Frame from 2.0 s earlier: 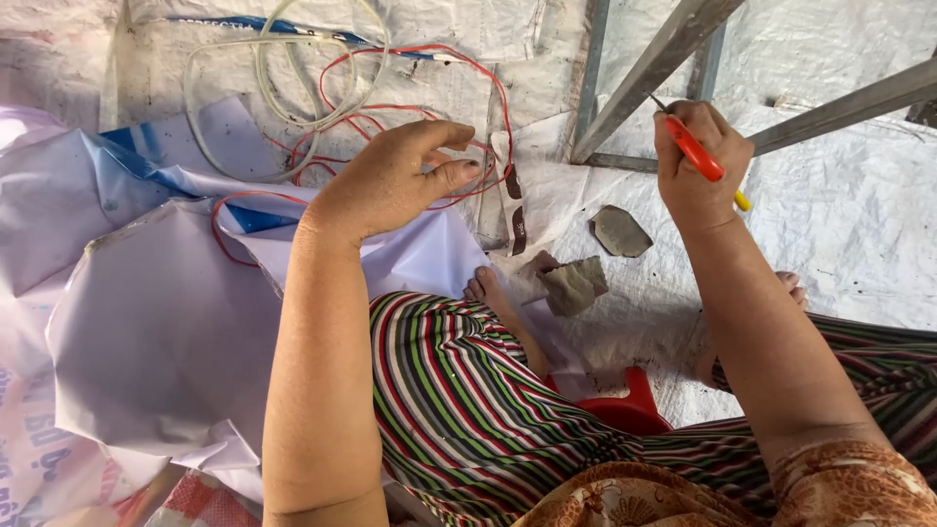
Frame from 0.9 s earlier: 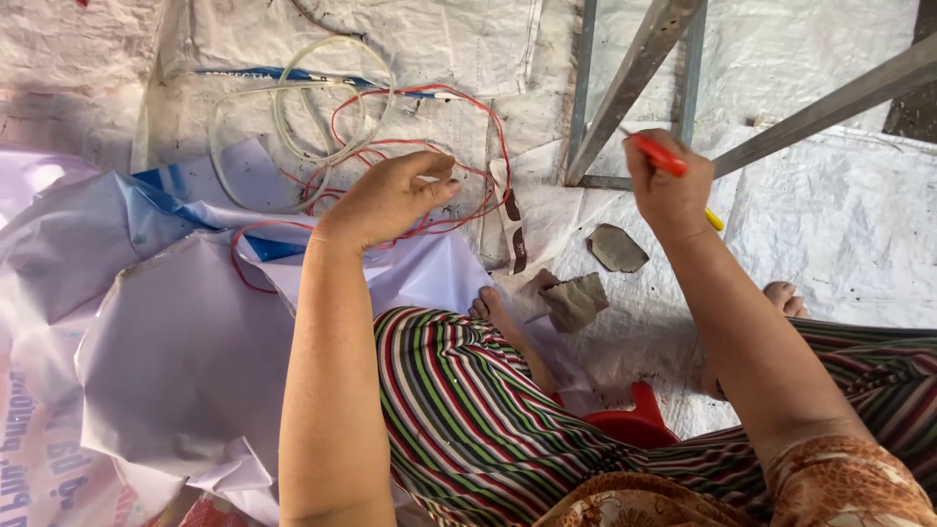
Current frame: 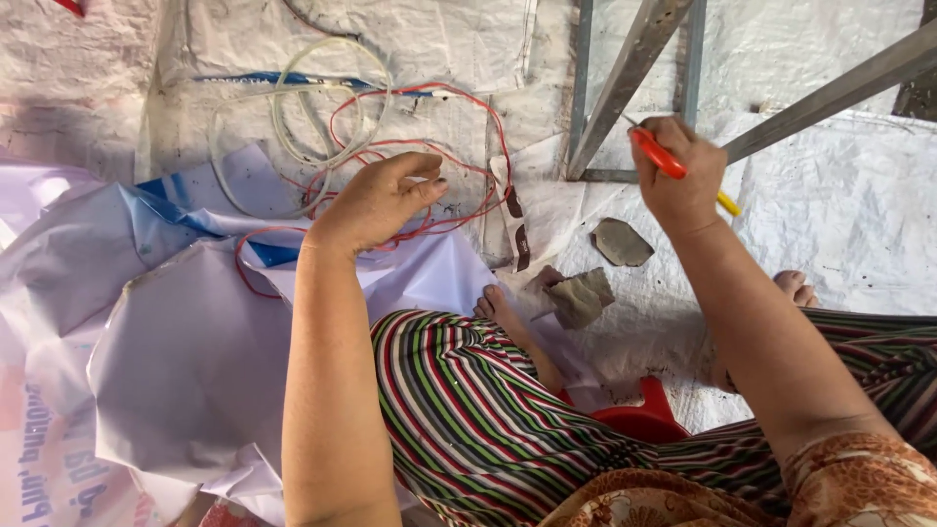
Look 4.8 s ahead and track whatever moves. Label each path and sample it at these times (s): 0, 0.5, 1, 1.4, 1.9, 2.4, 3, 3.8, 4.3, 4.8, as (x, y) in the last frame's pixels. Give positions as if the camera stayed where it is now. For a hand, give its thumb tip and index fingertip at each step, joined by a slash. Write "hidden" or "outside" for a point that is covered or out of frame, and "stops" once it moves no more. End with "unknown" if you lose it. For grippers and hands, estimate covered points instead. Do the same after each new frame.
scissors with red and yellow handles: (663, 157) (665, 143) (700, 137) (661, 157) (650, 155) (642, 161) (637, 158) (676, 153) (659, 148) (652, 151)
left hand: (446, 183)/(443, 164) (452, 185)/(450, 165) (448, 184)/(444, 163) (466, 182)/(461, 160) (454, 182)/(449, 160) (463, 181)/(454, 173) (442, 178)/(439, 161) (451, 182)/(445, 163) stops
right hand: (630, 134)/(642, 137) (636, 123)/(645, 129) (663, 121)/(673, 141) (628, 142)/(638, 145) (620, 140)/(630, 140) (614, 149)/(624, 153) (612, 151)/(627, 151) (638, 133)/(644, 142) (626, 130)/(637, 135) (615, 136)/(631, 138)

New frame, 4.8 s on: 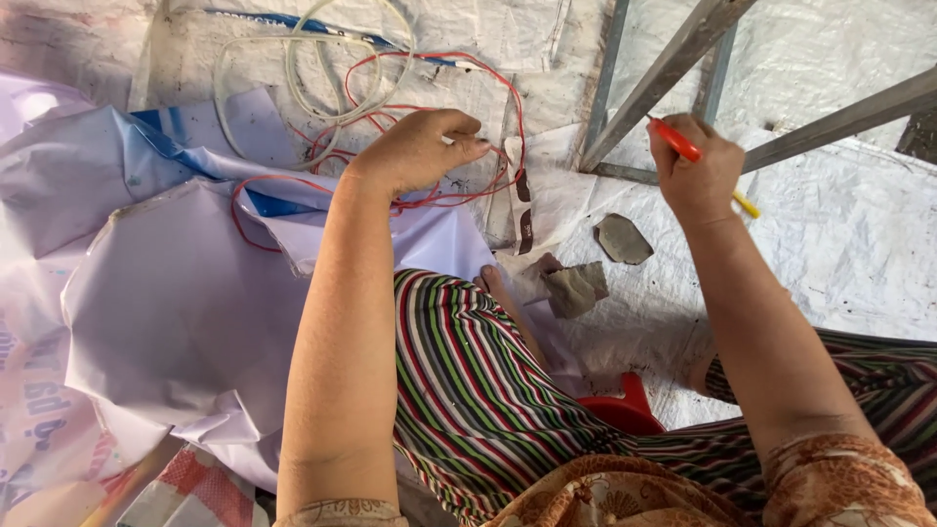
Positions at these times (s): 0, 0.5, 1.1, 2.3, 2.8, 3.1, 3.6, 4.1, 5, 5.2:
scissors with red and yellow handles: (679, 145) (663, 150) (623, 162) (623, 171) (626, 173) (625, 175) (612, 175) (617, 196) outside outside
left hand: (486, 142)/(478, 127) (481, 145)/(473, 129) (485, 145)/(477, 137) (496, 145)/(479, 144) (495, 144)/(482, 137) (493, 145)/(475, 143) (500, 146)/(465, 147) (514, 126)/(512, 102) outside outside
right hand: (645, 125)/(660, 130) (640, 149)/(662, 160) (612, 154)/(631, 166) (616, 163)/(632, 174) (613, 169)/(630, 179) (613, 172)/(630, 183) (604, 172)/(624, 187) (604, 198)/(620, 216) outside outside

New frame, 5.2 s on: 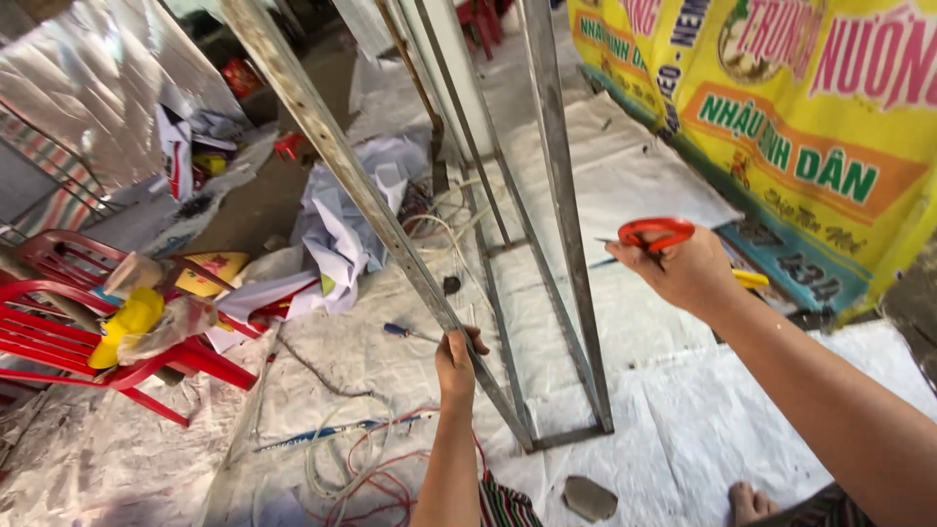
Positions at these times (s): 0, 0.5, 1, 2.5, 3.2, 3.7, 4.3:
scissors with red and yellow handles: (656, 242) (666, 219) outside outside outside outside outside
left hand: (452, 328)/(478, 334) (489, 332)/(484, 334) (493, 327)/(489, 331) stops
right hand: (617, 247)/(636, 259) (617, 226)/(635, 242) outside outside outside outside outside

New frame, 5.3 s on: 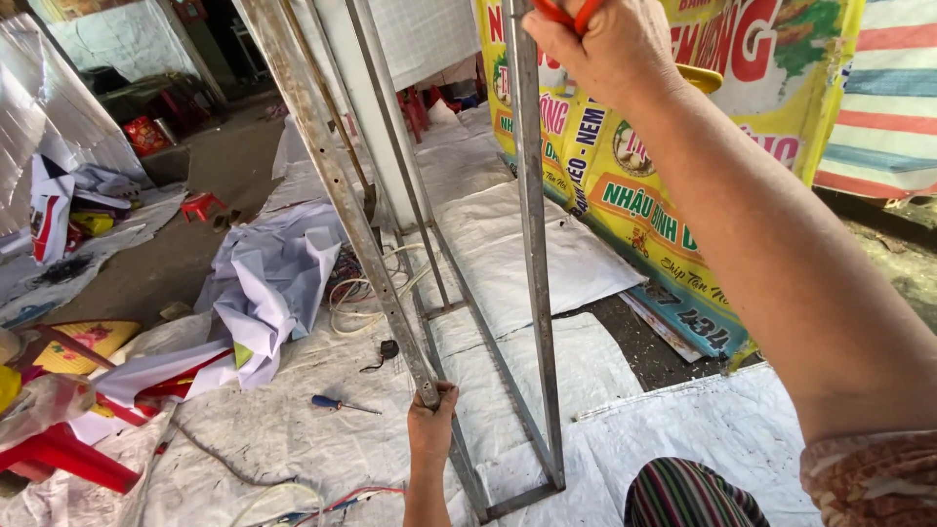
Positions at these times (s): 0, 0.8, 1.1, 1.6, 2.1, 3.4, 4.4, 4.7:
scissors with red and yellow handles: (574, 18) (575, 41) (573, 70) (564, 93) (571, 106) (549, 182) (579, 210) (580, 266)
right hand: (528, 27)/(541, 15) (534, 53)/(563, 53) (540, 87)/(569, 82) (534, 110)/(573, 111) (540, 126)/(561, 113) (526, 195)/(582, 203) (548, 216)/(571, 222) (553, 270)/(576, 268)

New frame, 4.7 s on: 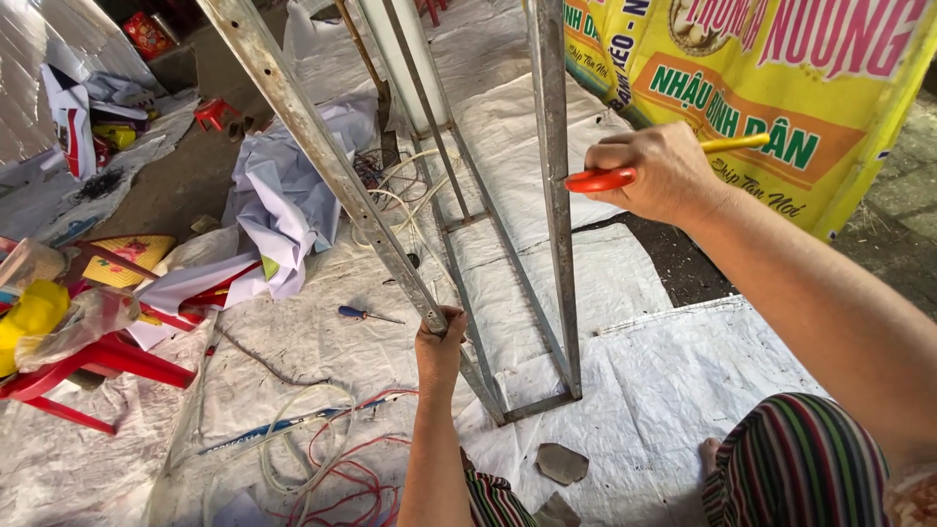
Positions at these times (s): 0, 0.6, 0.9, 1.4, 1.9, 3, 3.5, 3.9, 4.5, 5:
scissors with red and yellow handles: (609, 176) (608, 193) (615, 209) (612, 226) (604, 233) (608, 232) (610, 235) (612, 232) (608, 236) (621, 235)
right hand: (575, 181)/(604, 178) (569, 184)/(599, 191) (577, 213)/(601, 216) (583, 229)/(604, 231) (579, 234)/(599, 231) (574, 227)/(595, 229) (576, 237)/(598, 233) (578, 235)/(598, 230) (577, 238)/(598, 236) (580, 227)/(598, 229)

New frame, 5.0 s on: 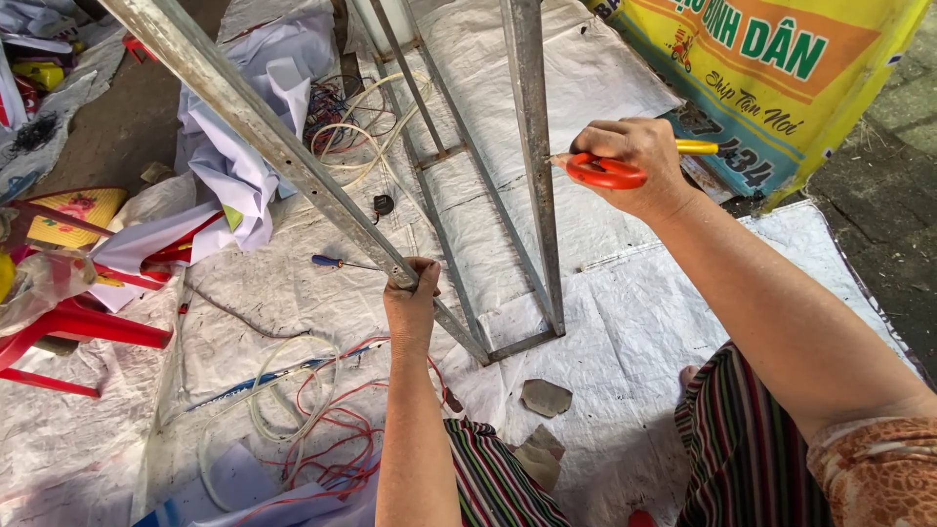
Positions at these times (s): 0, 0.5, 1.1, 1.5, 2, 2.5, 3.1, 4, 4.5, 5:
scissors with red and yellow handles: (609, 167) (591, 178) (588, 178) (592, 176) (595, 189) (598, 179) (592, 186) (593, 189) stops
right hand: (563, 160)/(583, 162) (560, 168)/(587, 171) (557, 167)/(587, 174) (563, 172)/(587, 172) (567, 184)/(592, 185) (570, 180)/(593, 178) (566, 180)/(592, 183) (569, 186)/(597, 190) (564, 188)/(590, 187) (572, 180)/(593, 187)

